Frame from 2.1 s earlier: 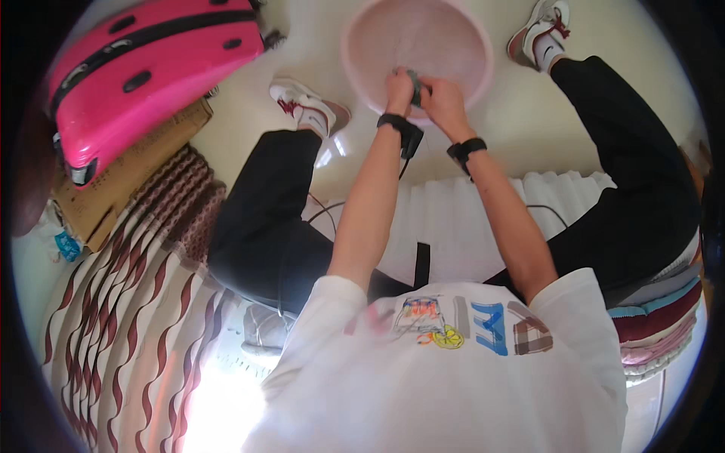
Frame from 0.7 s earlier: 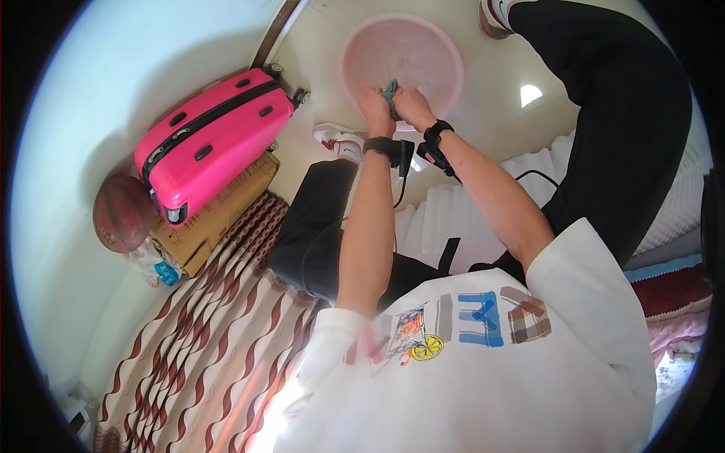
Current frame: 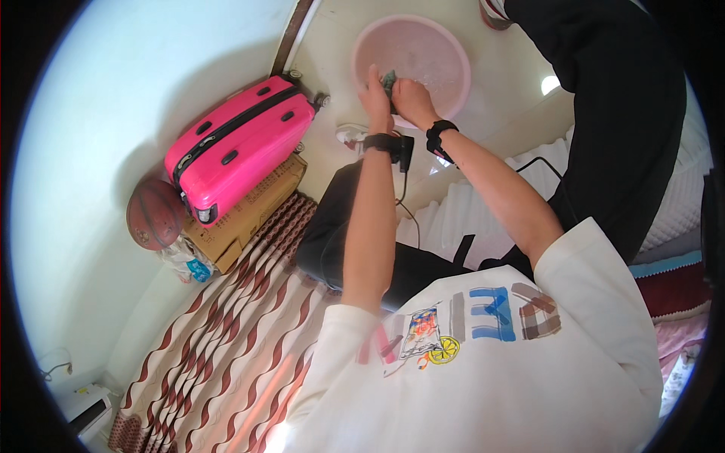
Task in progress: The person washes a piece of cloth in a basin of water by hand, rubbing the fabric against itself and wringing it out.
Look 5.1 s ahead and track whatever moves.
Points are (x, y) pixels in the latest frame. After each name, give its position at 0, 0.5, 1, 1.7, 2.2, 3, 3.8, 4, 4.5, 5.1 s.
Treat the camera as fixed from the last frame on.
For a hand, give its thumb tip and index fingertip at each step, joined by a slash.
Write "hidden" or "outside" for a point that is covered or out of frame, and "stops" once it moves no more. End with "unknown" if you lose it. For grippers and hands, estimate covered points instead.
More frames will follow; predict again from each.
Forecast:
teal cloth: (389, 86) (372, 96) (373, 103) (357, 104) (356, 98) (333, 128) (297, 118) (289, 111) (322, 138) (322, 165)
left hand: (370, 69)/(382, 75) (338, 68)/(357, 74) (352, 77)/(363, 77) (350, 102)/(352, 88) (347, 97)/(351, 83) (318, 136)/(301, 117) (311, 142)/(305, 129) (311, 149)/(285, 131) (331, 160)/(301, 123) (285, 173)/(272, 170)
right hand: (394, 84)/(397, 88) (395, 89)/(376, 93) (372, 114)/(365, 106) (368, 123)/(373, 120) (374, 116)/(375, 113) (345, 142)/(363, 122) (269, 137)/(279, 94) (264, 116)/(268, 84) (277, 137)/(272, 107) (298, 154)/(297, 122)

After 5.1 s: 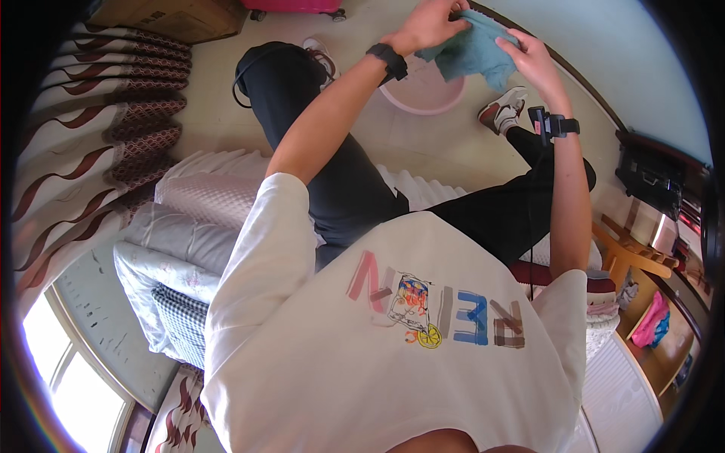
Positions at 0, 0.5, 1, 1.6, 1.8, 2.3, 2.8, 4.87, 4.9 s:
teal cloth: (473, 50) (457, 62) (466, 67) (450, 78) (450, 78) (455, 56) (456, 56) (464, 72) (465, 74)
left hand: (465, 22)/(460, 10) (446, 41)/(457, 32) (436, 41)/(435, 30) (402, 29)/(403, 27) (403, 23)/(405, 22) (402, 11)/(396, 4) (396, 7)/(387, 6) (444, 63)/(454, 52) (446, 67)/(456, 56)
right hand: (497, 40)/(499, 36) (495, 81)/(491, 73) (511, 74)/(509, 67) (500, 85)/(511, 91) (501, 98)/(509, 101) (515, 86)/(519, 83) (517, 87)/(522, 86) (497, 63)/(495, 49) (497, 64)/(496, 49)

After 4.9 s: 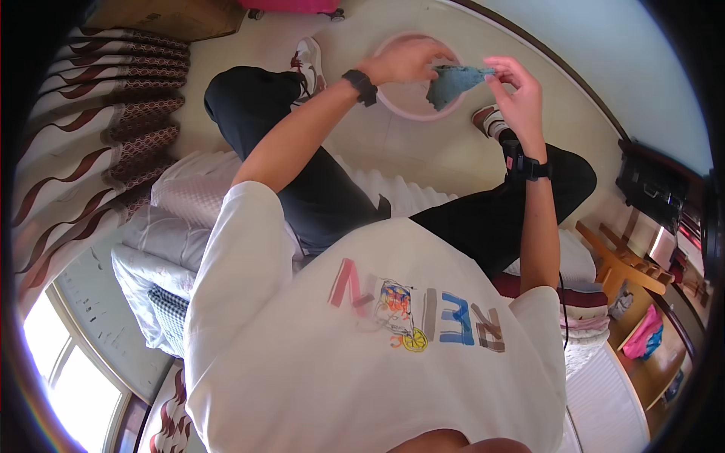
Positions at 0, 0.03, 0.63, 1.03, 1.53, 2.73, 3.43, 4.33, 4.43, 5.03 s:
teal cloth: (455, 83) (456, 84) (464, 70) (469, 62) (460, 66) (458, 59) (454, 49) (428, 66) (426, 63) (450, 64)
left hand: (436, 71)/(447, 60) (438, 75)/(448, 64) (434, 65)/(438, 59) (424, 55)/(445, 58) (426, 68)/(428, 63) (441, 37)/(440, 41) (438, 23)/(420, 36) (448, 45)/(437, 47) (446, 51)/(442, 52) (443, 38)/(433, 39)
right hand: (490, 74)/(488, 59) (490, 75)/(489, 60) (514, 74)/(512, 61) (524, 65)/(522, 56) (517, 67)/(515, 59) (521, 64)/(519, 58) (514, 60)/(510, 57) (452, 75)/(451, 50) (450, 76)/(452, 56) (472, 71)/(475, 68)

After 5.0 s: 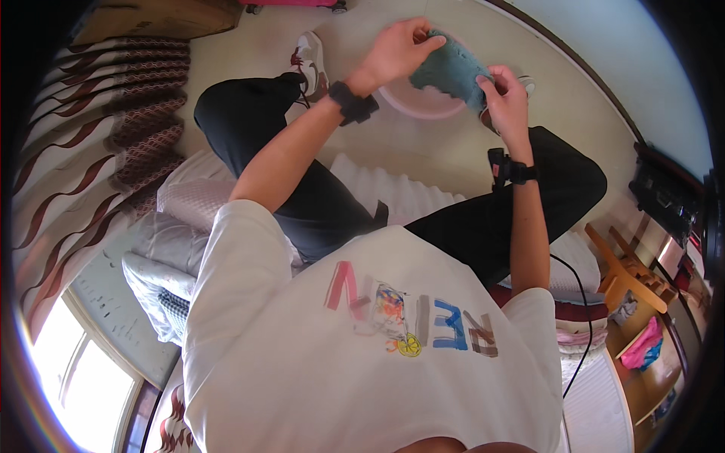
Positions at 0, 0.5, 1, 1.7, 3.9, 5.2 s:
teal cloth: (452, 71) (470, 78) (487, 58) (455, 68) (493, 17) (532, 34)
left hand: (444, 43)/(433, 43) (454, 44)/(466, 65) (470, 91)/(477, 68) (447, 37)/(468, 40) (484, 13)/(490, 13) (517, 0)/outside
right hand: (476, 80)/(480, 75) (470, 74)/(472, 66) (503, 57)/(501, 41) (461, 60)/(460, 63) (495, 17)/(501, 12) (518, 28)/(517, 37)

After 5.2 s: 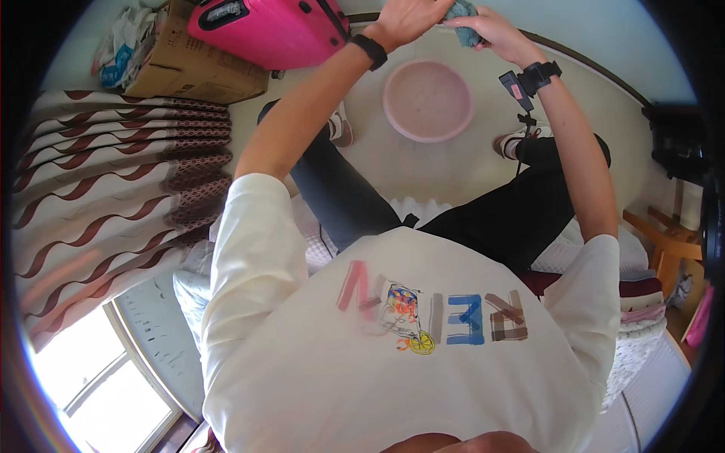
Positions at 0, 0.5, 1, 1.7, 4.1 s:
teal cloth: (463, 22) (499, 24) (453, 8) (439, 4) (423, 30)
left hand: (442, 3)/outside outside (440, 3)/(433, 3) (445, 10)/(434, 10) outside
right hand: (451, 22)/(456, 30) (479, 5)/(465, 14) (455, 11)/(461, 11) (450, 9)/(450, 1) (415, 42)/(432, 32)

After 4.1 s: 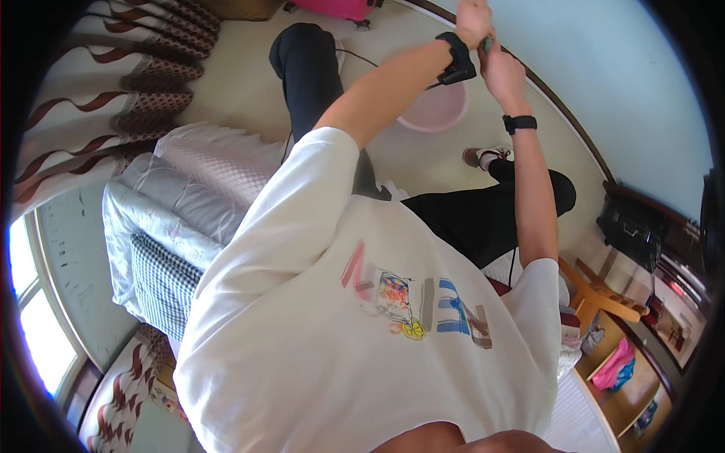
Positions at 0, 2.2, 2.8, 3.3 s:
teal cloth: (487, 44) hidden (456, 97) (465, 111)
left hand: (491, 3)/(497, 21) (352, 58)/(360, 53) (446, 86)/(442, 80) (453, 97)/(454, 86)
right hand: (481, 50)/(497, 51) (532, 98)/(508, 89) (479, 103)/(467, 104) (515, 92)/(500, 98)

